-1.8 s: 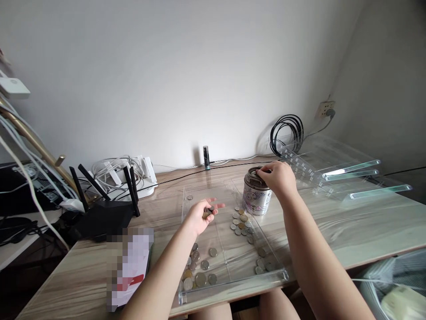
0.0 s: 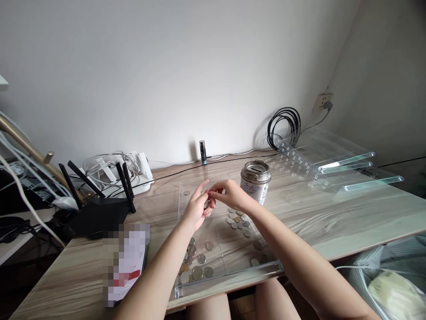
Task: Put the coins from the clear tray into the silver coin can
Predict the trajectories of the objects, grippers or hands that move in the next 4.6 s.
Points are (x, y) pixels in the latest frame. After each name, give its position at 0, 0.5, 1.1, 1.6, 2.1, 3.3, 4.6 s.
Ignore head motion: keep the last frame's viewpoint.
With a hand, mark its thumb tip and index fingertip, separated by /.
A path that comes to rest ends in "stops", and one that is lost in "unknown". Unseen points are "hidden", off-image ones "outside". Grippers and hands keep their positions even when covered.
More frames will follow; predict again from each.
handful of coins: (207, 204) (202, 207) (199, 207) (205, 210) (210, 208) (206, 206) (203, 207)
left hand: (211, 191)/(209, 181) (208, 199)/(212, 195) (195, 194)/(204, 193) (210, 196)/(212, 200) (217, 201)/(219, 207) (209, 199)/(214, 194) (206, 195)/(213, 195)
right hand: (208, 195)/(210, 204) (258, 165)/(256, 164) (203, 213)/(201, 213) (211, 197)/(212, 202) (256, 164)/(258, 166) (258, 166)/(254, 164) (256, 166)/(257, 167)

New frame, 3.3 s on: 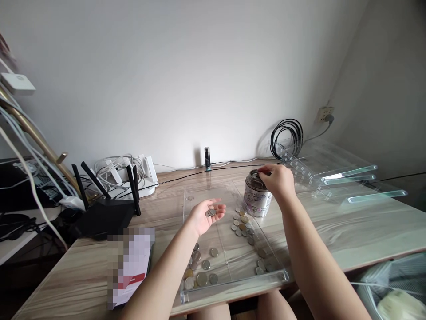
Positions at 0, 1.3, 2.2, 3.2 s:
left hand: (215, 203)/(220, 199) (212, 200)/(219, 200) (210, 199)/(218, 199) (207, 195)/(213, 194)

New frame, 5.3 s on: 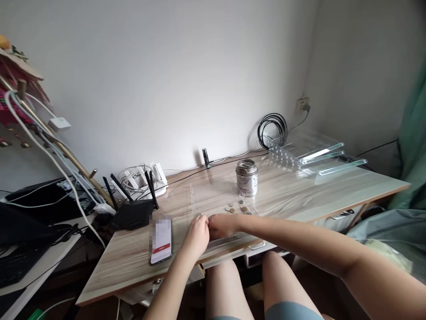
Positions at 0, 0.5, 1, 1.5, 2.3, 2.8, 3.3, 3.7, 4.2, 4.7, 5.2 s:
left hand: (202, 221)/(208, 223) (205, 242)/(210, 240) (203, 241)/(209, 243) (203, 241)/(208, 243) (219, 206)/(218, 205) (216, 204)/(216, 207) (212, 206)/(213, 206) (222, 206)/(223, 205) (214, 205)/(213, 208) (218, 207)/(220, 206) (216, 201)/(213, 209)
right hand: (210, 233)/(209, 233) (232, 234)/(228, 236) (254, 227)/(248, 229) (258, 224)/(254, 224) (228, 206)/(224, 206) (262, 226)/(253, 225) (262, 223)/(259, 227) (230, 205)/(230, 207) (258, 224)/(255, 228) (231, 206)/(229, 208) (254, 226)/(252, 229)

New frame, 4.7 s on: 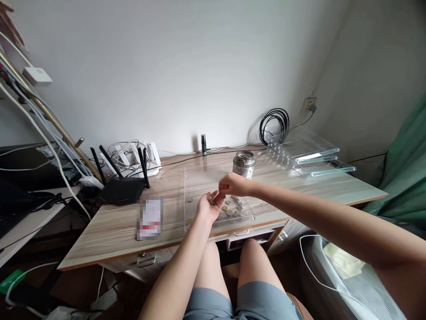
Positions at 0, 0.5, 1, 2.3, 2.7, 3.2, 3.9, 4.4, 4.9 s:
handful of coins: (214, 201) (207, 200) (212, 202) (207, 205) (215, 203) (205, 202) (200, 177) stops
left hand: (211, 194)/(213, 192) (210, 187)/(206, 195) (210, 195)/(212, 194) (207, 196)/(207, 197) (213, 195)/(215, 195) (205, 194)/(205, 194) (205, 172)/(207, 170) stops
right hand: (224, 194)/(222, 195) (243, 215)/(241, 217) (222, 195)/(219, 196) (242, 217)/(238, 218) (222, 200)/(220, 198) (226, 210)/(224, 207) (248, 155)/(245, 154) (203, 168)/(202, 168) (238, 151)/(235, 150)

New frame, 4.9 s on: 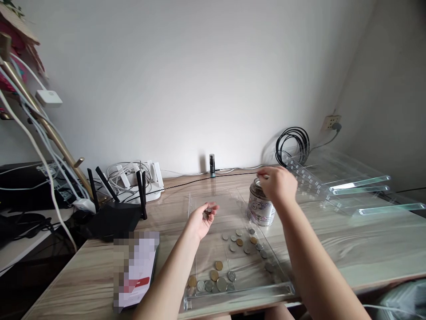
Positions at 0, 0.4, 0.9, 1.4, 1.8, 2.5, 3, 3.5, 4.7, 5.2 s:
left hand: (210, 205)/(214, 203) (213, 212)/(215, 204) (214, 207)/(218, 203) (216, 212)/(219, 206) (218, 211)/(220, 202) (216, 209)/(220, 207) (218, 204)/(217, 196) (211, 207)/(215, 205) stops
right hand: (258, 179)/(253, 177) (262, 176)/(260, 176) (223, 199)/(221, 201) (263, 181)/(262, 182) (218, 206)/(218, 211) (263, 183)/(264, 185) (218, 206)/(219, 211) (267, 184)/(266, 187) (260, 176)/(256, 177) (252, 182)/(248, 180)

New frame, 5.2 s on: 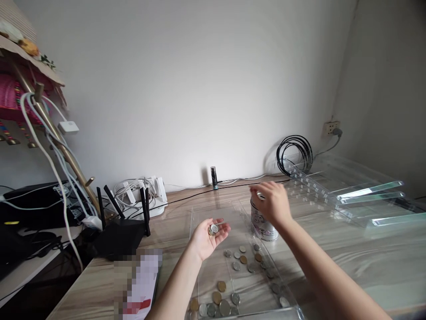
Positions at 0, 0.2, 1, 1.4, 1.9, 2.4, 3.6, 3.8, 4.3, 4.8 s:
left hand: (214, 220)/(221, 220) (211, 217)/(219, 222) (214, 221)/(221, 221) (214, 222)/(220, 221) (212, 219)/(220, 219) (211, 218)/(221, 221) (204, 214)/(218, 216) (205, 213)/(218, 216) (200, 209)/(219, 207) (193, 213)/(199, 210)
right hand: (251, 195)/(247, 193) (222, 227)/(217, 225) (269, 196)/(270, 199) (264, 194)/(264, 196) (260, 194)/(259, 195) (222, 222)/(218, 225) (247, 195)/(245, 195) (265, 195)/(264, 195) (215, 231)/(210, 231) (267, 196)/(269, 198)

